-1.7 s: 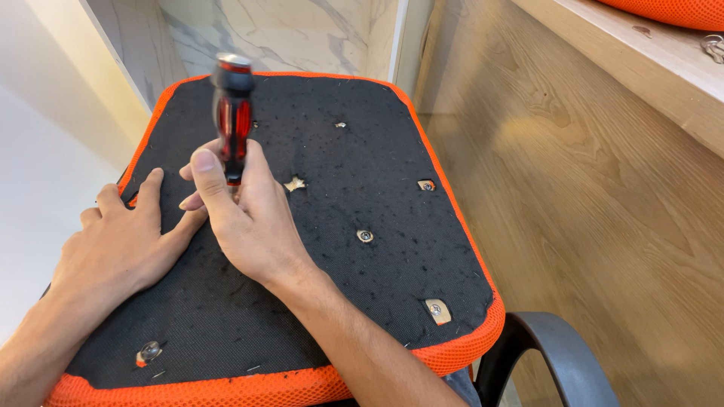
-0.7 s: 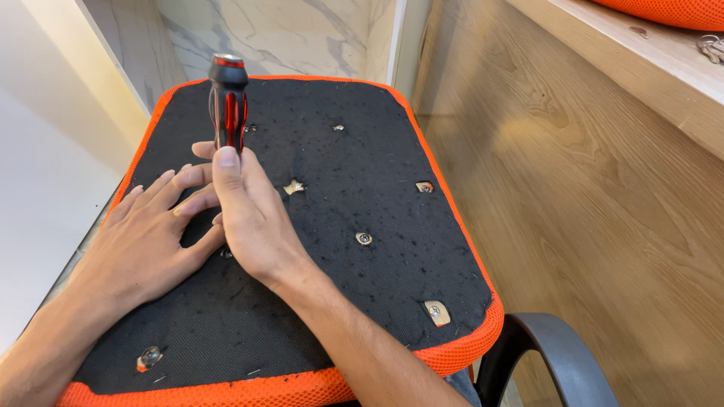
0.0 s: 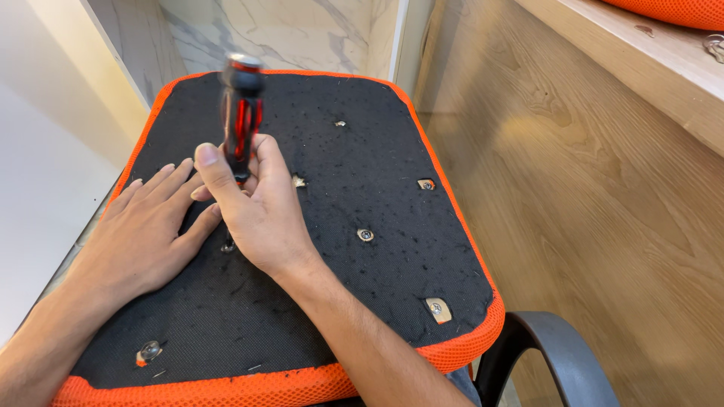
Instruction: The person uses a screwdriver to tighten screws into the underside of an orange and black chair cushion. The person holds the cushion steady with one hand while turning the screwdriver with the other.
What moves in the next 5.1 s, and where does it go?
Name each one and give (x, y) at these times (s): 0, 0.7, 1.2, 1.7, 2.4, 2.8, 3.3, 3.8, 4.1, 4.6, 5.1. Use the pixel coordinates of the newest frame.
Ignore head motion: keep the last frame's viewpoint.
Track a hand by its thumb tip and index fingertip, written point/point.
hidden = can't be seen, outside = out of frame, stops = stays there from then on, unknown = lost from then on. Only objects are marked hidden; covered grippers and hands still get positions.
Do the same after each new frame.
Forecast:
red and black screwdriver: (240, 138) (253, 125) (184, 157) (289, 130) (290, 123) (247, 131) (235, 124) (248, 126) stops
left hand: (216, 211)/(196, 168) (216, 209)/(201, 169) (207, 218)/(200, 196) (240, 257)/(238, 203) (227, 251)/(229, 235) (230, 253)/(224, 235) (228, 251)/(223, 230) (227, 253)/(220, 232) (219, 252)/(221, 224) (218, 253)/(225, 237) (220, 256)/(220, 240)
right hand: (211, 153)/(216, 150) (245, 137)/(216, 137) (197, 171)/(190, 152) (296, 133)/(278, 116) (284, 131)/(276, 102) (231, 148)/(230, 109) (231, 154)/(212, 134) (234, 151)/(221, 130) (226, 158)/(219, 137) (231, 155)/(229, 124) (226, 157)/(229, 126)

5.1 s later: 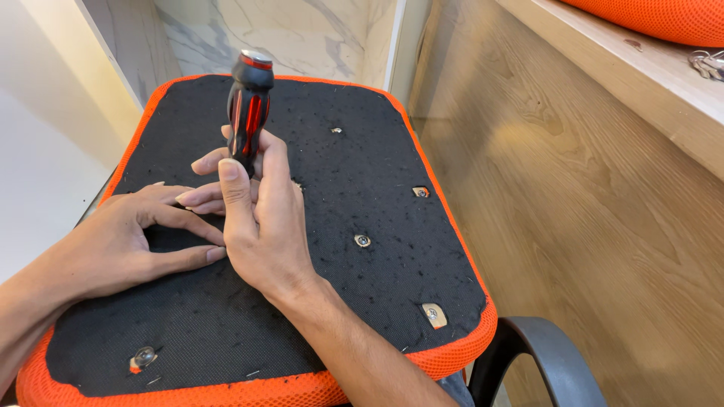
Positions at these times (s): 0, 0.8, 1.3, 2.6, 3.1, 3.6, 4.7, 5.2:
red and black screwdriver: (247, 129) (267, 136) (236, 137) (168, 135) (187, 134) (201, 126) (189, 127) (181, 126)
left hand: (215, 261)/(215, 245) (197, 253)/(218, 241) (199, 252)/(209, 247) (191, 212)/(180, 192) (192, 209)/(180, 186) (194, 208)/(179, 198) (192, 210)/(173, 190) (193, 212)/(175, 191)
right hand: (229, 162)/(231, 131) (246, 156)/(250, 136) (221, 164)/(212, 138) (166, 166)/(176, 153) (181, 160)/(176, 154) (198, 156)/(180, 138) (178, 153)/(185, 149) (175, 164)/(184, 153)

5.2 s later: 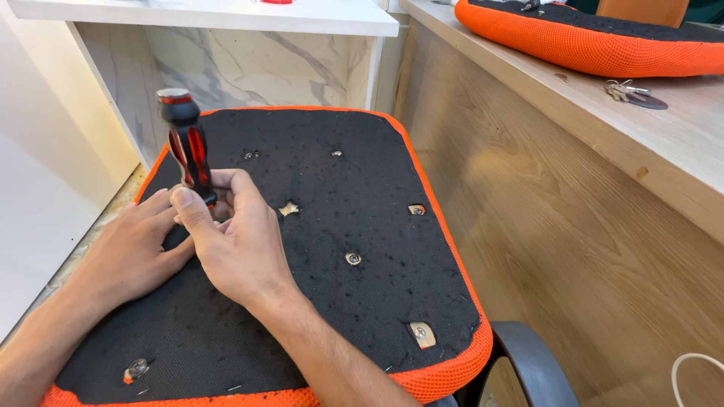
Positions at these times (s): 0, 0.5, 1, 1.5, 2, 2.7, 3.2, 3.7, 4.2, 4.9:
red and black screwdriver: (192, 161) (189, 164) (203, 169) (229, 165) (249, 170) (230, 160) (229, 163) (210, 164) (243, 169) (216, 159)
left hand: (206, 237)/(191, 219) (202, 239)/(190, 216) (205, 238)/(192, 221) (208, 235)/(200, 204) (209, 235)/(198, 199) (208, 234)/(195, 201) (208, 234)/(197, 200) (206, 236)/(195, 202) (209, 233)/(203, 197) (212, 233)/(204, 193)
right hand: (185, 193)/(196, 184) (180, 193)/(196, 184) (184, 192)/(198, 189) (208, 180)/(209, 185) (218, 179)/(221, 184) (218, 176)/(214, 173) (210, 185)/(222, 187) (202, 193)/(219, 180) (203, 188)/(215, 187) (204, 183)/(194, 172)

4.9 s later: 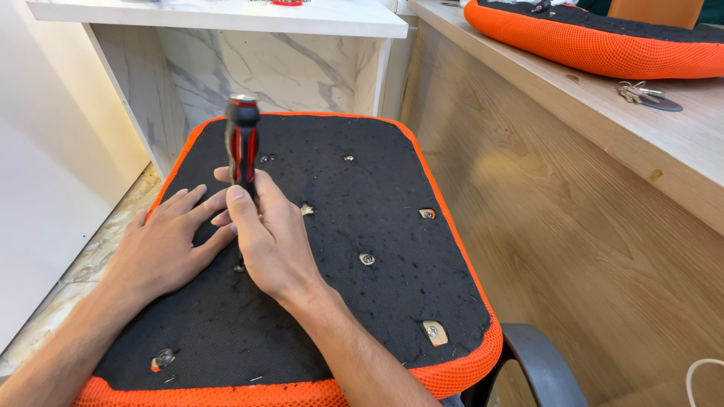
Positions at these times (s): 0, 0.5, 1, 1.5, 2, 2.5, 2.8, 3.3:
red and black screwdriver: (242, 161) (255, 160) (257, 161) (254, 161) (249, 160) (252, 161) (273, 170) (269, 165)
left hand: (231, 233)/(223, 193) (233, 231)/(215, 198) (232, 232)/(214, 200) (232, 232)/(217, 197) (233, 231)/(214, 204) (232, 232)/(217, 202) stops
right hand: (231, 184)/(220, 173) (252, 174)/(230, 173) (246, 177)/(231, 174) (239, 176)/(231, 177) (246, 176)/(227, 174) (245, 176)/(231, 169) (239, 182)/(241, 179) (249, 176)/(236, 173)

